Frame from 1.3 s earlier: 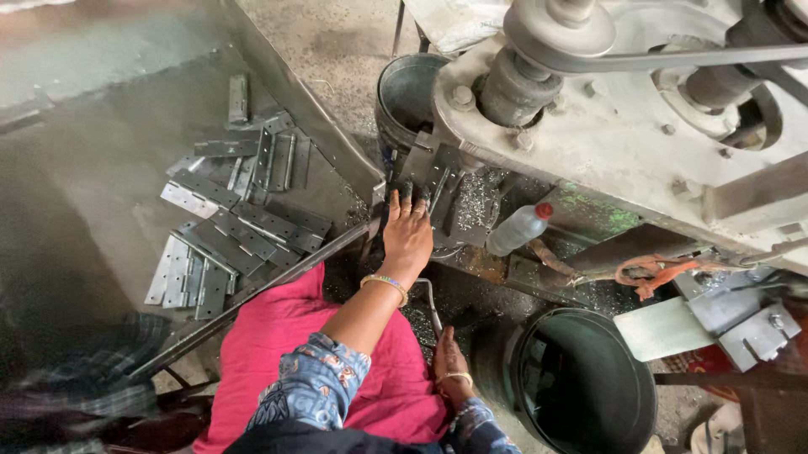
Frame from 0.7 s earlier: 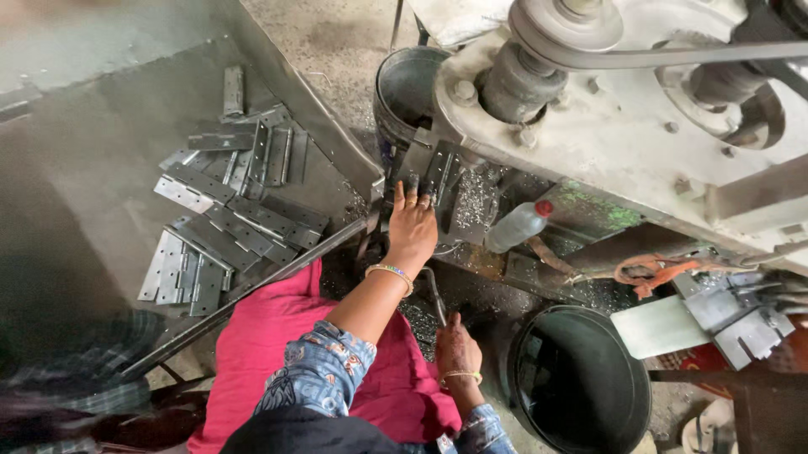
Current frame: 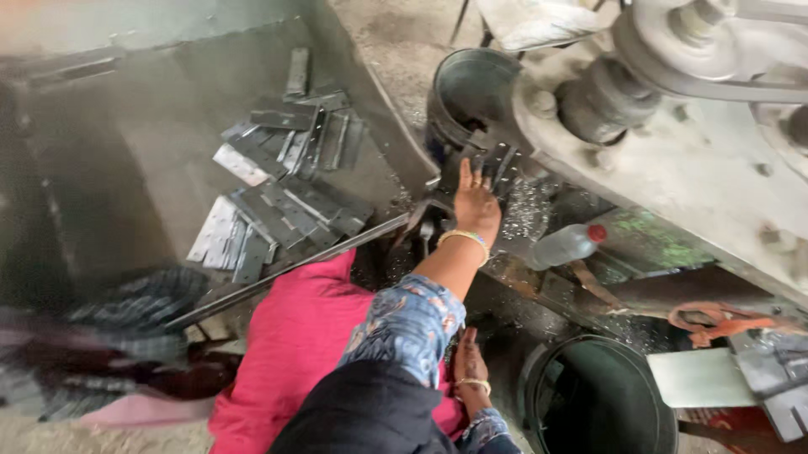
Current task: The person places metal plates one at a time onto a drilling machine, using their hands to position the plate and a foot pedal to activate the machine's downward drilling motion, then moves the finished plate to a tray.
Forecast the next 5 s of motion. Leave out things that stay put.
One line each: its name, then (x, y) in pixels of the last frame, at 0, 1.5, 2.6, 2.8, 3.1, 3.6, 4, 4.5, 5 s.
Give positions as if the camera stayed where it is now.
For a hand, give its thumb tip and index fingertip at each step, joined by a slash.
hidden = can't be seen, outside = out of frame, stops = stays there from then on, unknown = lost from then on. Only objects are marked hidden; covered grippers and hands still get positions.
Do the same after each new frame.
bent metal lever handle: hidden (467, 295) (454, 297) (453, 286) (461, 299) (449, 308) (465, 293) (469, 302) (454, 299)
steel hinge plate: (324, 207) (472, 224) (481, 181) (482, 168) (483, 186) (485, 168) (477, 211) (463, 225) (479, 206)
left hand: (489, 201)/(488, 187) (475, 257)/(489, 242) (457, 226)/(455, 215) (465, 217)/(461, 206) (464, 216)/(463, 206) (465, 203)/(468, 194) (458, 256)/(461, 214) (481, 228)/(477, 223) (459, 236)/(458, 225)
right hand: (460, 337)/(461, 335) (478, 321)/(501, 306) (463, 327)/(465, 329) (459, 328)/(464, 324) (457, 334)/(467, 332) (456, 342)/(460, 338) (472, 334)/(481, 321) (470, 332)/(482, 317) (454, 335)/(457, 331)

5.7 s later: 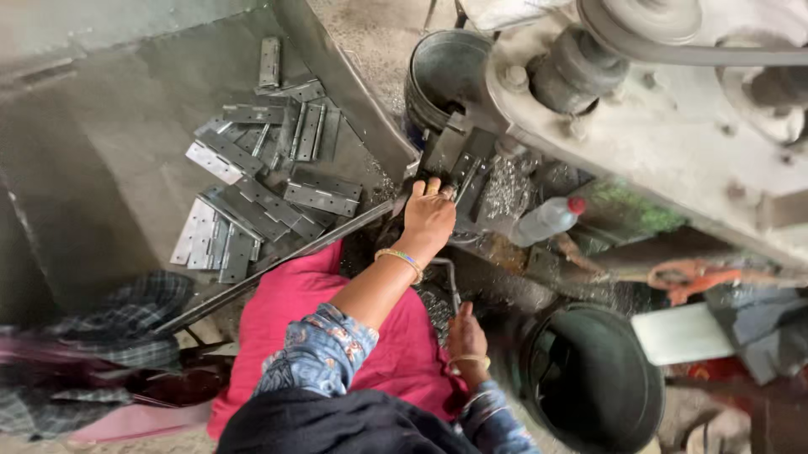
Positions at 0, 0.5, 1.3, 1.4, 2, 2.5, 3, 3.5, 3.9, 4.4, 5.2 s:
bent metal lever handle: (453, 285) (449, 279) (449, 286) (453, 278) (455, 307) (455, 274) (461, 280) (455, 281) (449, 292) (443, 291) (443, 287)
steel hinge plate: (465, 180) (463, 179) (468, 175) (468, 161) (486, 149) (476, 156) (476, 156) (476, 156) hidden hidden hidden
steel hinge plate: (323, 193) (323, 193) (323, 193) (323, 193) (323, 193) (317, 193) (314, 181) (450, 199) (476, 180) (468, 177) (476, 150)
left hand: (441, 203)/(441, 197) (448, 209)/(441, 207) (451, 211)/(444, 211) (456, 205)/(448, 206) (480, 175)/(472, 160) (335, 218)/(328, 173) (328, 178)/(329, 179) (444, 235)/(440, 226) (444, 216)/(443, 209) (447, 210)/(446, 203) (458, 178)/(455, 173)
right hand: (453, 308)/(460, 302) (453, 301)/(461, 304) (451, 314)/(461, 318) (451, 312)/(461, 314) (456, 317)/(458, 320) (465, 316)/(460, 328) (460, 325)/(472, 318) (456, 311)/(472, 301) (448, 322)/(450, 325) (447, 324)/(454, 326) (455, 312)/(451, 313)

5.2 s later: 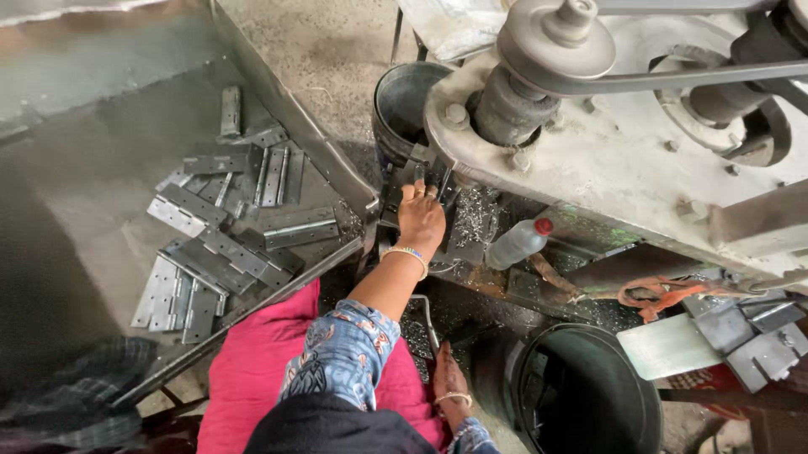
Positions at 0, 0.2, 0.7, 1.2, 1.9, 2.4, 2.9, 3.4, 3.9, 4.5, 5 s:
bent metal lever handle: (428, 318) (429, 311) (431, 308) (432, 298) (427, 315) (433, 320) (437, 307) (444, 314) (435, 305) (431, 309) (435, 304)
steel hinge plate: (438, 184) (431, 182) (458, 229) (423, 228) (431, 208) (436, 199) (440, 172) (438, 188) stops
steel hinge plate: (300, 230) (300, 230) (300, 230) (300, 230) (300, 230) (300, 230) (300, 230) (300, 230) (292, 214) (287, 248) (406, 238)
left hand: (429, 209)/(426, 205) (426, 214)/(424, 205) (462, 239)/(466, 231) (415, 258)/(412, 250) (420, 241)/(415, 236) (428, 228)/(428, 211) (425, 204)/(424, 188) (423, 251)/(423, 239) (299, 223)/(297, 215) (303, 228)/(302, 218) (416, 267)/(421, 248)
right hand: (442, 342)/(439, 344) (436, 347)/(449, 345) (432, 346)/(450, 335) (442, 341)/(454, 329) (431, 352)/(441, 339) (428, 354)/(444, 334) (437, 341)/(450, 337) (449, 350)/(449, 355) (443, 345)/(449, 350) (431, 353)/(442, 340) (442, 344)/(458, 333)

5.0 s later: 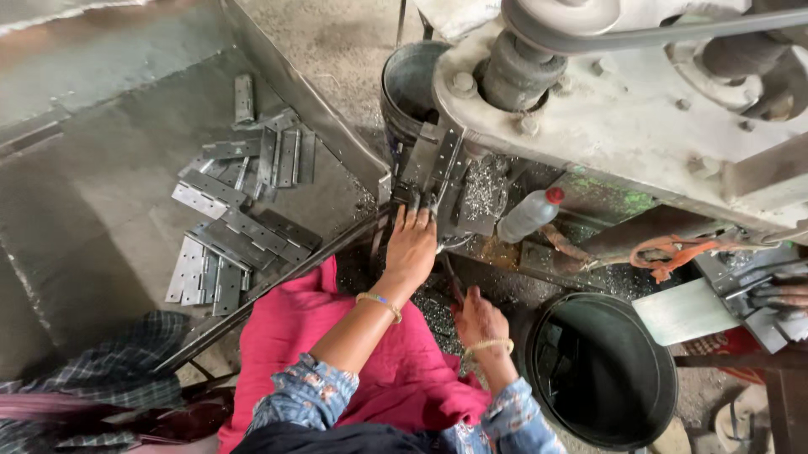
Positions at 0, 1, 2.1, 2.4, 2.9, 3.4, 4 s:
bent metal lever handle: (451, 274) (451, 284) (445, 281) (456, 294) (459, 297) (452, 277) (453, 272)
steel hinge plate: (419, 202) (448, 169) (442, 157) (441, 251) (475, 209) (455, 230) (437, 200)
left hand: (431, 236)/(435, 217) (441, 206)/(436, 199) (439, 194)/(438, 182) (437, 250)/(439, 243) (472, 238)/(466, 233) (431, 231)/(429, 210) (429, 230)/(424, 206)
right hand: (458, 312)/(474, 302) (455, 321)/(468, 313) (449, 326)/(467, 315) (448, 306)/(468, 292) stops

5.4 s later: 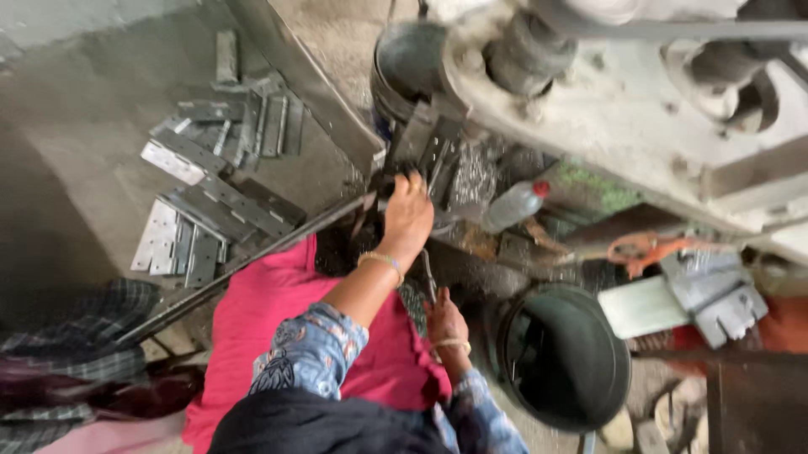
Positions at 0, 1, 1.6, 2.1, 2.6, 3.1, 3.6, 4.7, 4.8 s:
steel hinge plate: (437, 166) (441, 148) (447, 144) (447, 144) hidden hidden hidden hidden hidden
steel hinge plate: (245, 209) (245, 209) (245, 209) (245, 195) (440, 156) (440, 178) (436, 177) (432, 177) (428, 211)
left hand: (425, 203)/(417, 195) (425, 196)/(424, 187) (377, 214)/(381, 204) (251, 195)/(257, 194) (424, 210)/(425, 209) (420, 213)/(419, 200) (421, 207)/(419, 196) (423, 219)/(419, 189) (411, 236)/(417, 221)
right hand: (429, 301)/(446, 287) (439, 317)/(454, 311) (449, 295)/(448, 305) (439, 303)/(454, 294) (437, 311)/(449, 301) (437, 307)/(429, 324) (430, 310)/(440, 307) (427, 298)/(445, 289) (425, 293)/(448, 279)

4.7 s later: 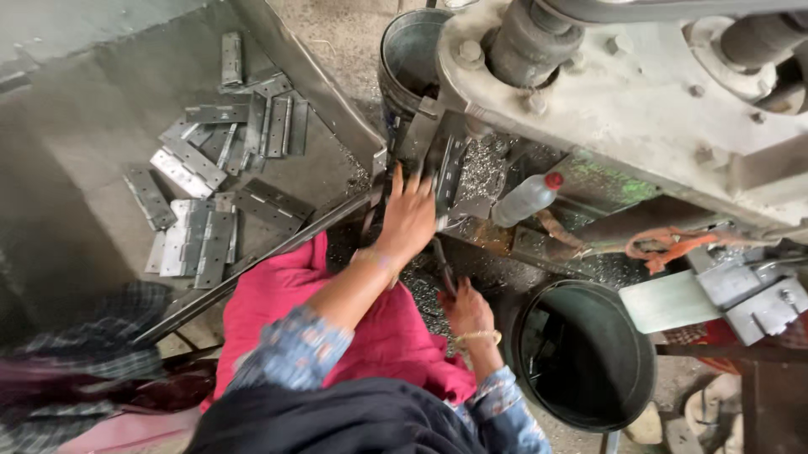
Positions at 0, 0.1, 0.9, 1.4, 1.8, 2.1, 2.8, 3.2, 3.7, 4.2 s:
bent metal lever handle: (442, 259) (448, 261) (444, 268) (444, 277) (449, 270) (446, 269) (442, 278) (443, 285) (455, 277) (455, 272)
steel hinge plate: (444, 170) (440, 206) (437, 201) (451, 175) (456, 165) (449, 164) (453, 154) (455, 145) (469, 142) (469, 142)
steel hinge plate: (275, 207) (275, 207) (275, 207) (275, 207) (275, 207) (275, 207) (275, 207) (275, 207) (297, 211) (335, 197)
left hand: (437, 214)/(433, 183) (424, 230)/(431, 215) (437, 218)/(442, 208) (440, 204)/(439, 201) (436, 201)/(432, 203) (437, 197)/(429, 194) (446, 187)/(445, 168) (455, 179)/(450, 167) (286, 225)/(309, 196) (322, 189)/(335, 186)
right hand: (442, 293)/(461, 284) (440, 288)/(464, 275) (444, 299)/(461, 291) (443, 309)/(455, 301) (450, 305)/(464, 305) (445, 303)/(456, 294) (435, 308)/(447, 305) (453, 302)/(449, 315) (448, 311)/(461, 306) (449, 306)/(464, 307)

